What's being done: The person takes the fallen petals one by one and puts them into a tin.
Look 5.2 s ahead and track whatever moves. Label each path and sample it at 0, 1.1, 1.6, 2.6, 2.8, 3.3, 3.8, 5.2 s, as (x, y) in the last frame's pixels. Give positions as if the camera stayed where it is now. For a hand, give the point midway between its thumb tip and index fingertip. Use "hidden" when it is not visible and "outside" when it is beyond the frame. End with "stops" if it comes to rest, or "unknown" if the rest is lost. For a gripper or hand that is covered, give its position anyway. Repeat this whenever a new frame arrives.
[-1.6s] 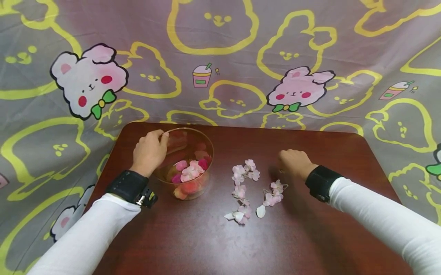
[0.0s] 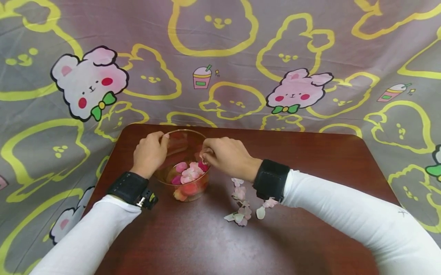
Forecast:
white petal: (229, 218) (229, 218) (229, 218) (228, 218) (229, 219) (225, 211) (223, 191) (203, 182)
right hand: (194, 155) (195, 172) (207, 186) (224, 216) (227, 217) (222, 210) (218, 191) (202, 155)

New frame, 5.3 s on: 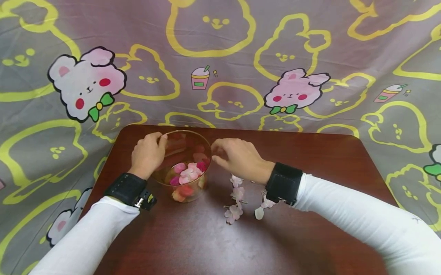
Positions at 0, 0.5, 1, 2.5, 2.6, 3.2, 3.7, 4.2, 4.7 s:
pale pink blossom sprig: (275, 188) (275, 188) (275, 188) (273, 177) (271, 174) (260, 160) (233, 148) (210, 147) (193, 161)
right hand: (204, 154) (227, 156) (251, 168) (261, 170) (260, 168) (250, 156) (226, 147) (204, 146) (188, 159)

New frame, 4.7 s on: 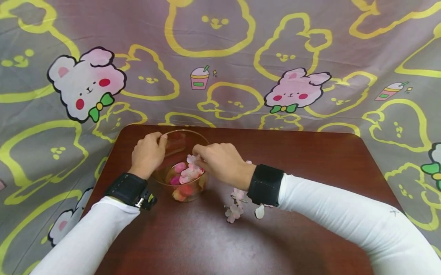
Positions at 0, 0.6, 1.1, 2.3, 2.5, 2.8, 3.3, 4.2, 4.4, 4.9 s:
pale pink blossom sprig: (194, 161) (171, 175) stops
pale pink blossom sprig: (251, 172) (251, 172) (251, 172) (253, 172) (255, 172) (256, 164) (250, 146) (216, 128) (208, 128) (189, 147)
right hand: (188, 159) (199, 154) (219, 148) (241, 165) (243, 163) (244, 155) (238, 139) (207, 123) (199, 123) (182, 141)

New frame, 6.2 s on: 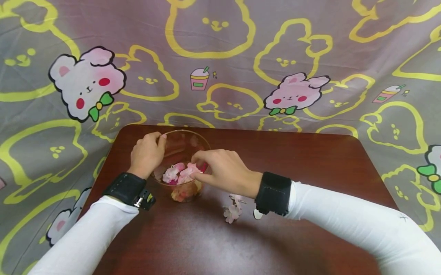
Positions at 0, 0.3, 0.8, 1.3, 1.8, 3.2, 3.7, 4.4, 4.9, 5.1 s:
pale pink blossom sprig: (232, 213) (232, 213) (232, 213) (230, 215) (227, 210) (190, 156) (181, 158) (182, 174) stops
right hand: (184, 169) (197, 187) (217, 202) (225, 209) (224, 202) (193, 154) (183, 154) (187, 145) (203, 134) (211, 139)

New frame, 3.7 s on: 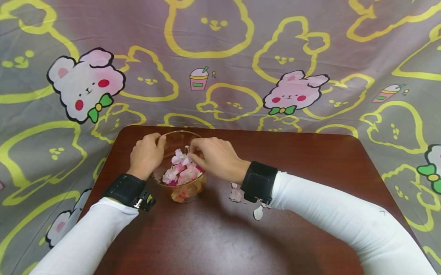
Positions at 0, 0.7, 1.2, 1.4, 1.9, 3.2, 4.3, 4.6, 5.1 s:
pale pink blossom sprig: (181, 158) (181, 175) (181, 175) (181, 175) (181, 175) (181, 175) (181, 175) hidden hidden
pale pink blossom sprig: (235, 177) (235, 177) (235, 177) (235, 177) (235, 177) (237, 160) (193, 143) (184, 152) (181, 175)
right hand: (183, 155) (186, 145) (202, 134) (211, 139) (228, 161) (229, 156) (190, 138) (179, 147) (171, 158)

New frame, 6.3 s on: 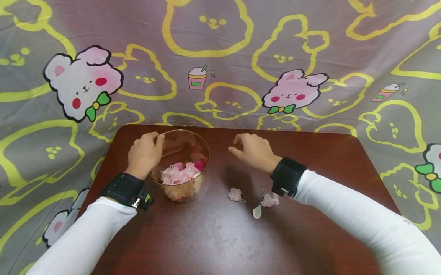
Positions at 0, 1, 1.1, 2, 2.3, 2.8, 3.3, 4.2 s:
pale pink blossom sprig: (269, 200) (277, 205) (279, 205) (267, 189) (257, 174) (230, 153) (203, 156) (190, 170)
right hand: (222, 147) (259, 194) (261, 195) (253, 180) (242, 165) (217, 143) (191, 145) (186, 148)

